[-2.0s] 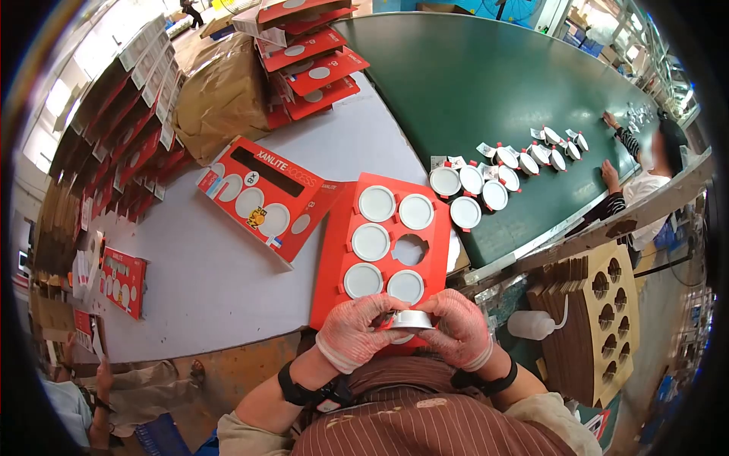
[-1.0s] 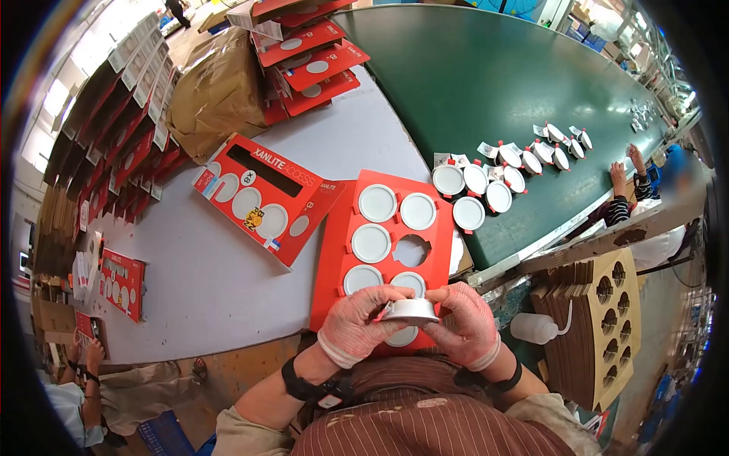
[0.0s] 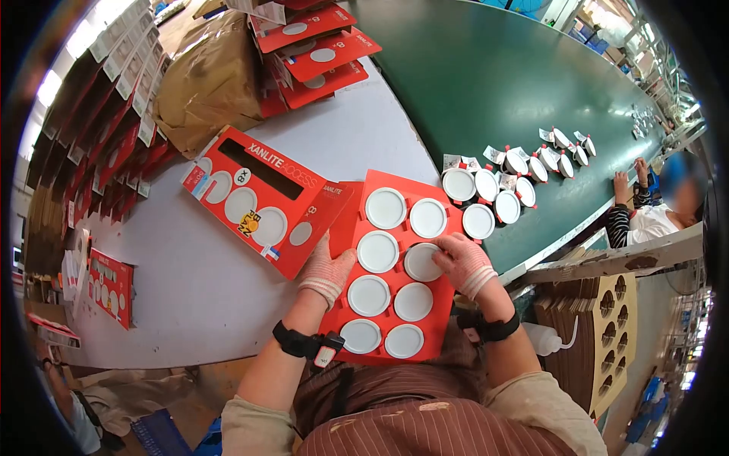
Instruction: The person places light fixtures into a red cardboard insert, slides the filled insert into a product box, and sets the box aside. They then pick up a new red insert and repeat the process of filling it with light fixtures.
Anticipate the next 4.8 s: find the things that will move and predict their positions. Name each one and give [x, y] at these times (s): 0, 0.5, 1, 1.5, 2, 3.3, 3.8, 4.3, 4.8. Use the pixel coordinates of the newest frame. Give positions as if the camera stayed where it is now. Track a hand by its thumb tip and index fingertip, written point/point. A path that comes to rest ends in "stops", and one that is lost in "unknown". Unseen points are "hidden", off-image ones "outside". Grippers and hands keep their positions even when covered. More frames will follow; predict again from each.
round white light fixture: [424, 262] [422, 259] [419, 259] [421, 258] [420, 258] [420, 278] [425, 275] [426, 279] [434, 286]
red cardboard insert: [396, 274] [395, 275] [394, 276] [394, 276] [394, 275] [392, 295] [397, 292] [398, 295] [403, 301]
right hand: [435, 256]/[435, 247] [436, 247]/[438, 243] [434, 257]/[457, 232] [428, 266]/[462, 230] [424, 268]/[453, 227] [465, 263]/[421, 254] [464, 261]/[421, 245] [465, 266]/[422, 249] [474, 278]/[433, 257]

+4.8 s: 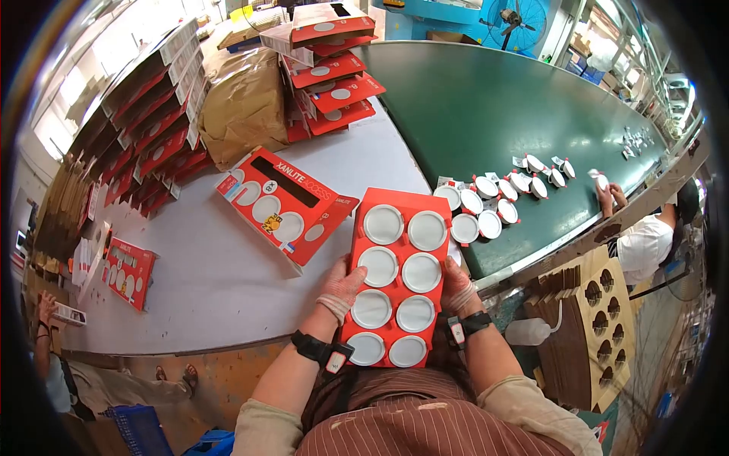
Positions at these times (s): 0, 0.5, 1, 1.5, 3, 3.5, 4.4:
round white light fixture: [421, 272] [414, 269] [423, 279] [425, 288] [325, 303] [310, 313] [332, 299]
red cardboard insert: [396, 287] [392, 287] [400, 298] [403, 308] [320, 329] [311, 340] [326, 324]
left hand: [364, 269]/[363, 252] [357, 267]/[357, 254] [373, 225]/[366, 218] [373, 248]/[342, 218] [257, 296]/[251, 286] [245, 309]/[239, 303] [265, 283]/[254, 277]
right hand: [452, 258]/[421, 250] [427, 251]/[430, 239] [435, 249]/[422, 248] [421, 244]/[438, 220] [299, 263]/[291, 250] [274, 282]/[267, 264] [306, 261]/[297, 238]

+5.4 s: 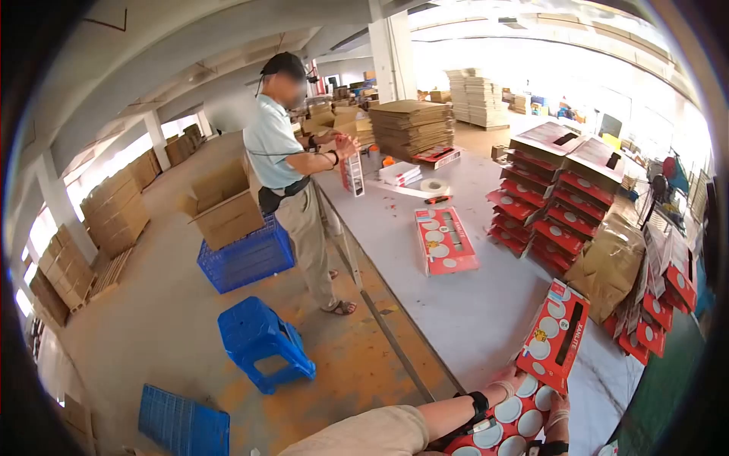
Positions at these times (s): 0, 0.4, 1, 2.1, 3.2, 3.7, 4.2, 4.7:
round white light fixture: [531, 423] [525, 411] [526, 399] [531, 384] hidden hidden hidden hidden
red cardboard insert: [510, 424] [504, 417] [506, 409] [507, 398] [501, 380] [509, 373] [472, 375] hidden
red Xanlite product box: [554, 333] [554, 333] [554, 333] [554, 333] [555, 318] [559, 314] [543, 316] [526, 321]
left hand: [529, 369]/[524, 362] [522, 358]/[516, 353] [517, 353]/[503, 351] [495, 384]/[476, 382] [500, 361]/[487, 362] [496, 345]/[499, 347] [466, 351]/[470, 352] [467, 346]/[475, 349]
right hand: [552, 388]/[556, 381] [548, 384]/[550, 380] [544, 379]/[543, 382] [526, 397]/[531, 405] [532, 381]/[536, 381] [543, 385]/[539, 387] [578, 328]/[580, 326] [554, 321]/[554, 322]

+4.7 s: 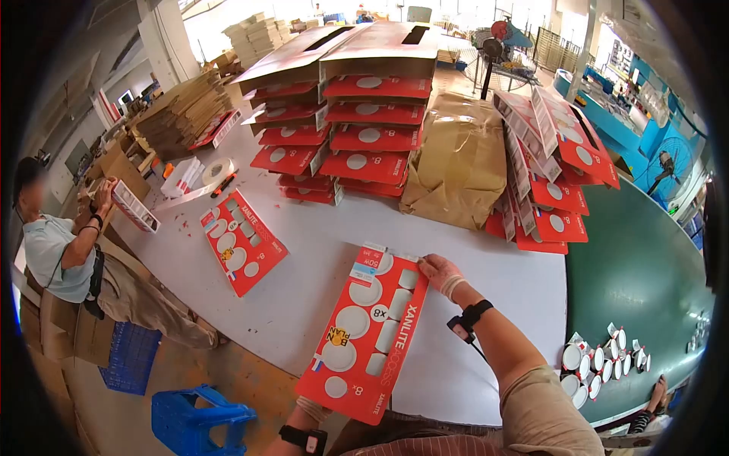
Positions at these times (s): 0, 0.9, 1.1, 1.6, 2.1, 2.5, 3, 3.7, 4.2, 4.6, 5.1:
red Xanlite product box: [364, 328] [234, 240] [231, 237] hidden hidden hidden hidden [233, 238] stops
red cardboard insert: hidden hidden hidden hidden hidden hidden outside [416, 374] [404, 360] [409, 365] [409, 365]
round white light fixture: [566, 390] [566, 390] [566, 390] [566, 390] [566, 390] [566, 390] hidden hidden hidden [435, 377] [438, 407]
left hand: [322, 368]/[338, 359] [229, 289]/[234, 280] [235, 279]/[239, 270] [350, 317]/[359, 317] [396, 338]/[408, 335] [431, 355]/[441, 347] outside/[561, 400] [437, 363]/[437, 343] [485, 381]/[489, 338] [433, 404]/[437, 387] [449, 434]/[460, 404]
right hand: [419, 265]/[421, 261] [429, 335]/[426, 318] [493, 367]/[492, 353] unknown

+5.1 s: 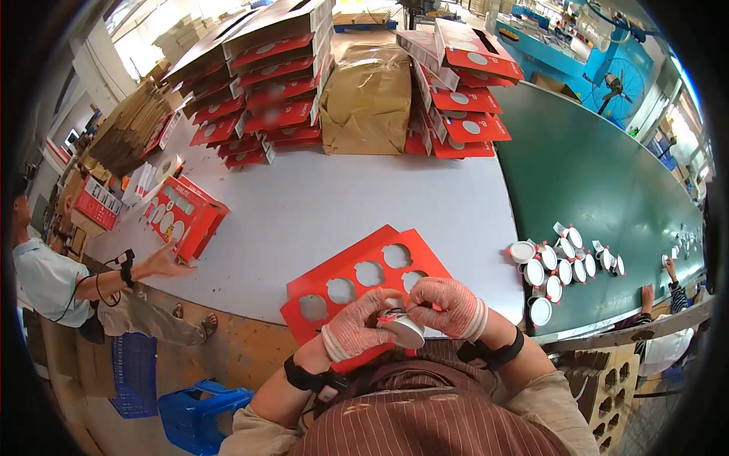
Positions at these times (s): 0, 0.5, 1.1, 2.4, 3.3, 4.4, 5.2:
red cardboard insert: [362, 291] [362, 291] [362, 291] [369, 293] [381, 289] [385, 286] [352, 295]
round white light fixture: [402, 329] [409, 315] [426, 295] [415, 261] [438, 276] [437, 291] [436, 316]
left hand: [399, 338]/[401, 302] [412, 324]/[416, 302] [401, 300]/[389, 284] [407, 268]/[398, 270] [432, 285]/[418, 287] [430, 292]/[421, 293] [407, 312]/[415, 305]
right hand: [413, 314]/[413, 311] [437, 308]/[434, 301] [437, 293]/[435, 280] [426, 252]/[442, 226] [460, 269]/[446, 254] [467, 285]/[474, 262] [473, 329]/[465, 311]

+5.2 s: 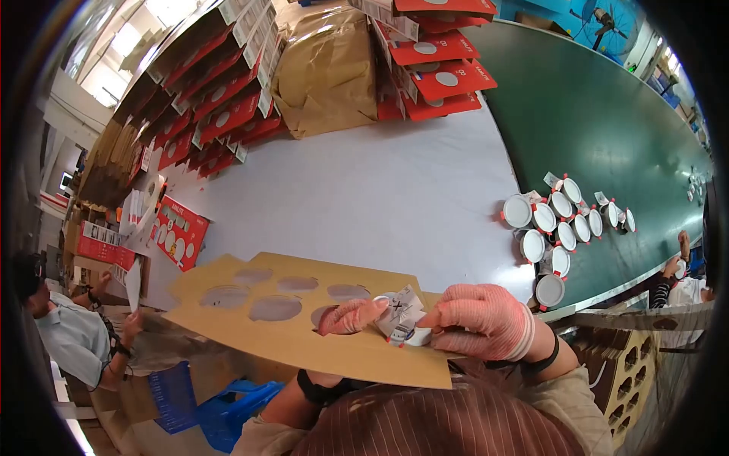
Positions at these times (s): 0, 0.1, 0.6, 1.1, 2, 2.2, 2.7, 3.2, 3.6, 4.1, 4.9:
red cardboard insert: [305, 313] [306, 313] [346, 248] [339, 249] stops
round white light fixture: [404, 321] [406, 323] [387, 237] [388, 230] stops
round white light fixture: [517, 211] [517, 211] [517, 211] [475, 225] [440, 265] [439, 257] [431, 287] [425, 329] [424, 352] [424, 335] [421, 322]
left hand: [373, 318]/[384, 307] [377, 329]/[385, 307] [376, 250]/[361, 236] [384, 260]/[374, 239] [420, 274]/[424, 258] [425, 274]/[427, 255] [419, 298]/[411, 267] [416, 333]/[416, 311] [415, 355]/[415, 327] [413, 347]/[417, 324] [416, 340]/[414, 314]
right hand: [438, 344]/[425, 327] [433, 340]/[422, 324] [521, 218]/[528, 192] [489, 223]/[490, 213] [454, 273]/[458, 246] [438, 270]/[446, 241] [438, 300]/[441, 285] [440, 332]/[430, 321] [438, 336]/[437, 329] [439, 321]/[432, 311] [436, 338]/[432, 318]

